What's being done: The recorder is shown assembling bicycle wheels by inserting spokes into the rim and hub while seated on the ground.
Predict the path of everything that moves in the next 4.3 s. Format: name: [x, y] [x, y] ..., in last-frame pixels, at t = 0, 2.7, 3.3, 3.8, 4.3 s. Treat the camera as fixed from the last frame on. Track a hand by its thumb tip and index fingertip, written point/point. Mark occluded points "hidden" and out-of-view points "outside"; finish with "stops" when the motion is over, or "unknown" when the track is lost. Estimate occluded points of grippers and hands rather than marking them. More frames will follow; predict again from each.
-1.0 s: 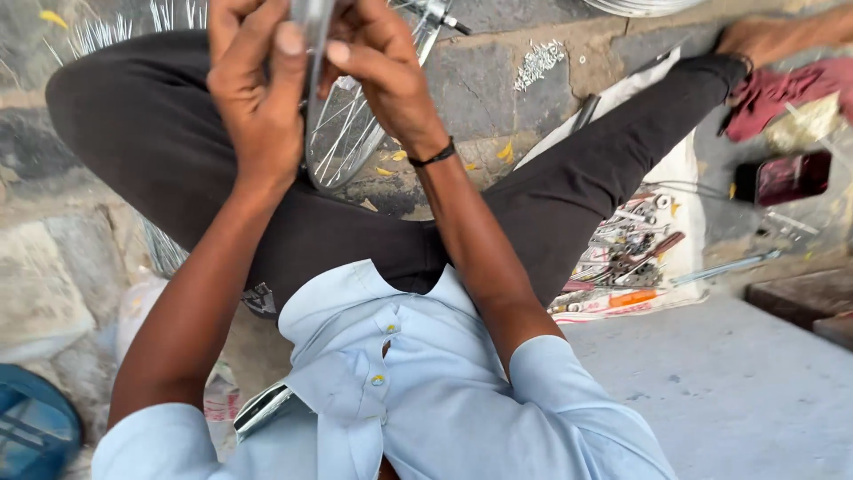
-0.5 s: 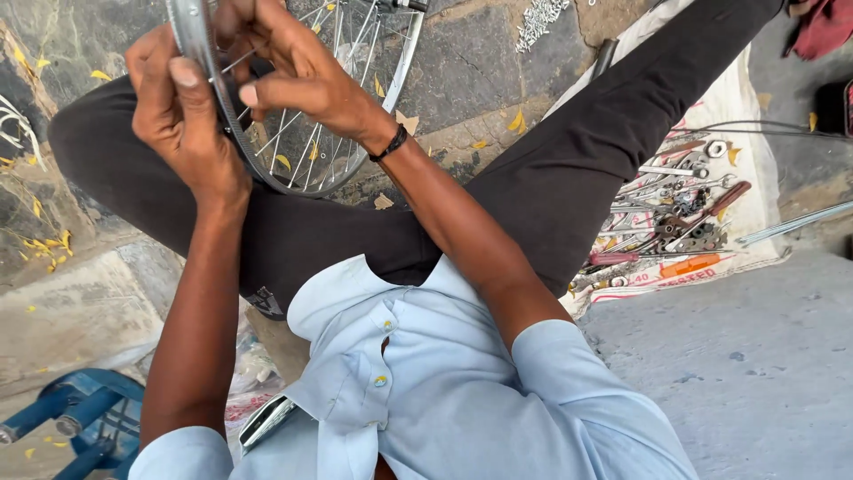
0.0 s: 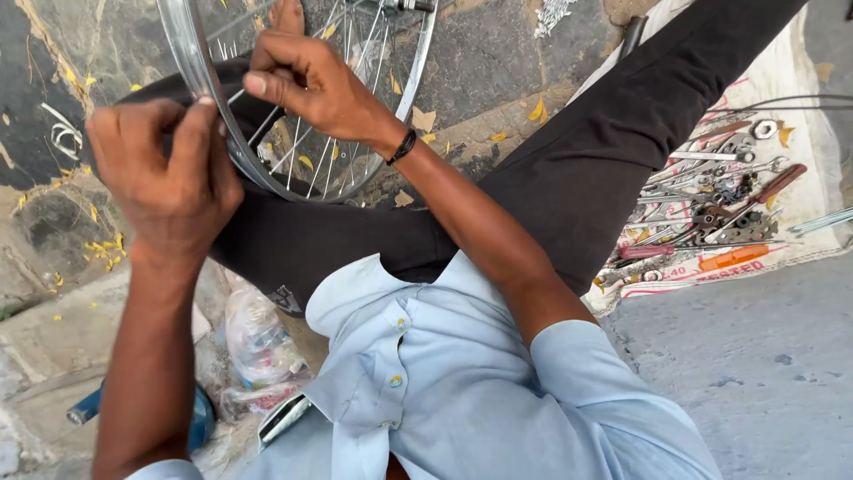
spoked bicycle wheel: [304, 67] outside [158, 5] [1, 64] [1, 64]
left hand: [206, 117]/[201, 97] [225, 81]/[249, 78] unknown
right hand: [252, 86]/[267, 87] outside outside outside [440, 93]/[447, 66]

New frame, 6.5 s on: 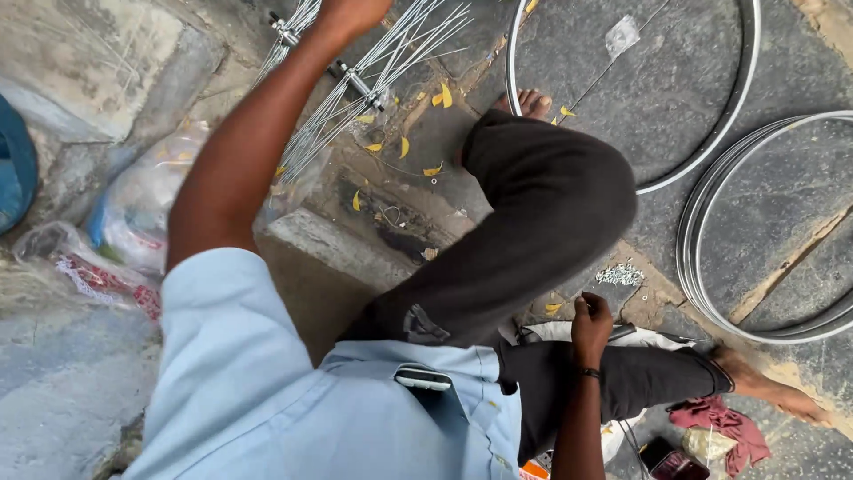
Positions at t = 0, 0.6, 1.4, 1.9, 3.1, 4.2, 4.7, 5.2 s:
wheel hub with loose spokes: [360, 87] [357, 88] outside [818, 59] [741, 136] [679, 132] [733, 140] [801, 150]
right hand: [582, 297]/[586, 293] [560, 329]/[574, 324] [586, 259]/[592, 252] [807, 62]/outside [620, 208]/[634, 189] [660, 186]/[670, 167] unknown

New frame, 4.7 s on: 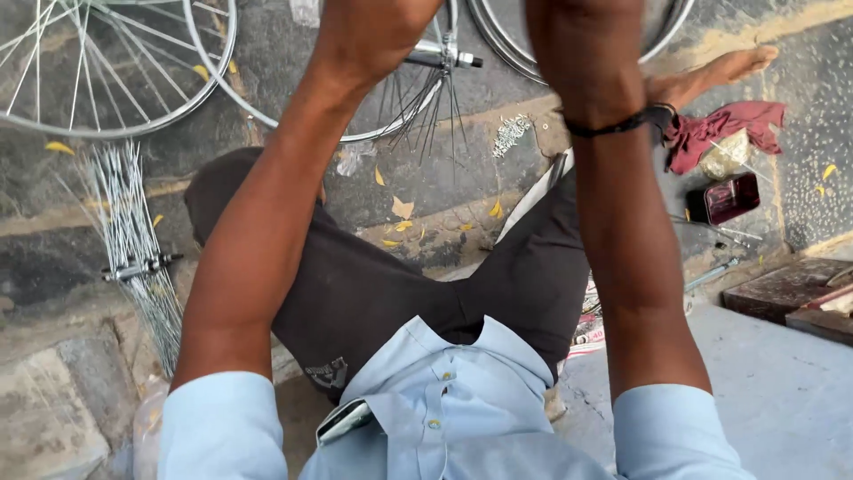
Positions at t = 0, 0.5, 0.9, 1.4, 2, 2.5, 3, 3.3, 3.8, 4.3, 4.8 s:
bare silver wheel rim: [320, 29] [320, 29] [320, 29] [320, 29] [320, 29] [320, 29] [320, 29] [288, 4] outside outside outside
wheel hub with loose spokes: [395, 46] [420, 9] [390, 16] [403, 20] [404, 101] [451, 80] [490, 76] [551, 77] [541, 80] [505, 90] [500, 106]

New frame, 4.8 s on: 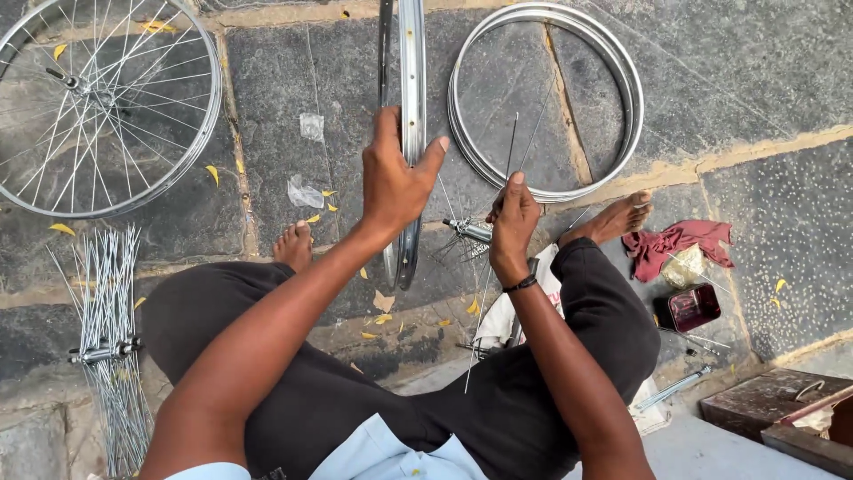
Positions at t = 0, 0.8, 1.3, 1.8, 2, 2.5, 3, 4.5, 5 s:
bare silver wheel rim: [405, 120] [396, 140] [404, 155] [405, 159] [413, 161] [420, 210] [420, 157] [426, 171] [404, 222]
wheel hub with loose spokes: [472, 232] [457, 233] [437, 240] [434, 242] [439, 235] [459, 211] [470, 154] [441, 175] [366, 221]
left hand: [444, 140]/[417, 125] [436, 153]/[403, 135] [441, 158]/[417, 134] [447, 172]/[415, 153] [456, 181]/[426, 165] [449, 188]/[457, 159] [458, 169]/[447, 159] [451, 185]/[442, 202] [453, 216]/[457, 225]
right hand: [521, 177]/[504, 207] [502, 174]/[489, 205] [450, 181]/[448, 213] [445, 187]/[441, 216] [448, 184]/[438, 206] [515, 158]/[499, 166] [490, 226]/[502, 219] [515, 135]/[520, 144] [488, 133]/[488, 121]

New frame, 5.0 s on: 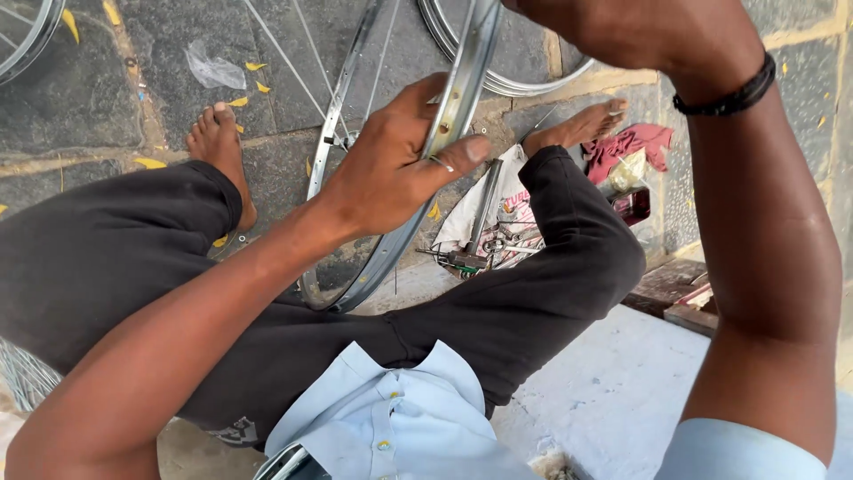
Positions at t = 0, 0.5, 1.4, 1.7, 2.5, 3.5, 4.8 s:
bare silver wheel rim: [400, 147] [395, 138] [394, 140] [392, 141] [414, 125] [380, 139] [378, 135]
wheel hub with loose spokes: [346, 143] [350, 147] [354, 157] [350, 157] [367, 152] [329, 145] [330, 146]
left hand: [480, 149]/[468, 153] [498, 170]/[481, 178] [508, 169]/[480, 171] [506, 168]/[481, 171] [521, 158]/[479, 170] [504, 151]/[446, 166] [493, 147]/[464, 151]
right hand: [523, 19]/outside [496, 15]/outside [525, 12]/[575, 28] [503, 3]/[570, 27] [582, 73]/[583, 95] [472, 148]/[448, 131] [451, 171]/[521, 161]

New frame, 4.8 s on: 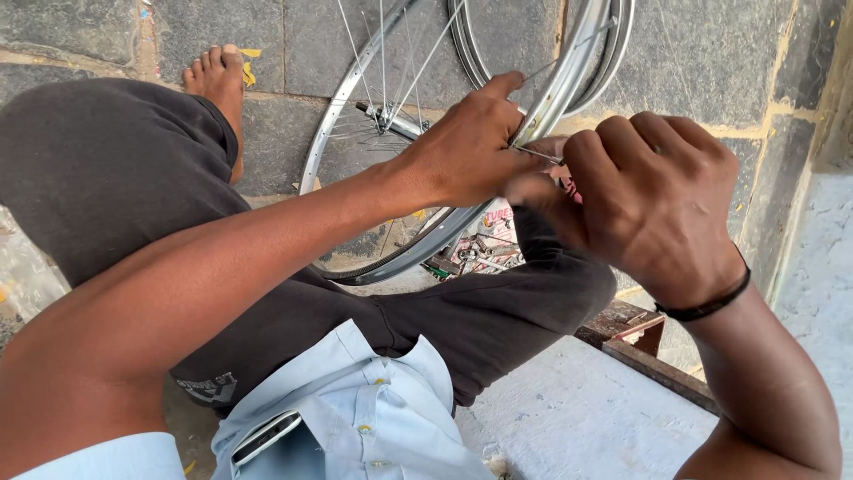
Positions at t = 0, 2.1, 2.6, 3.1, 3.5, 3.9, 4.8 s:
bare silver wheel rim: [446, 127] [435, 175] [475, 142] [486, 156] [503, 151] [460, 149] [489, 171]
wheel hub with loose spokes: [397, 124] [480, 132] [441, 89] [435, 88] [471, 98] [456, 104] [492, 132]
left hand: [555, 164]/[518, 161] [470, 119]/[459, 68] [475, 178]/[474, 112] [498, 180]/[487, 122] [529, 160]/[517, 96] [481, 156]/[482, 96] [509, 180]/[511, 134]
right hand: [532, 175]/[594, 181] [408, 143]/[437, 123] [369, 108]/[378, 99] [384, 93]/[385, 101] [412, 111]/[418, 95] [429, 95]/[425, 69] [446, 163]/[420, 150]

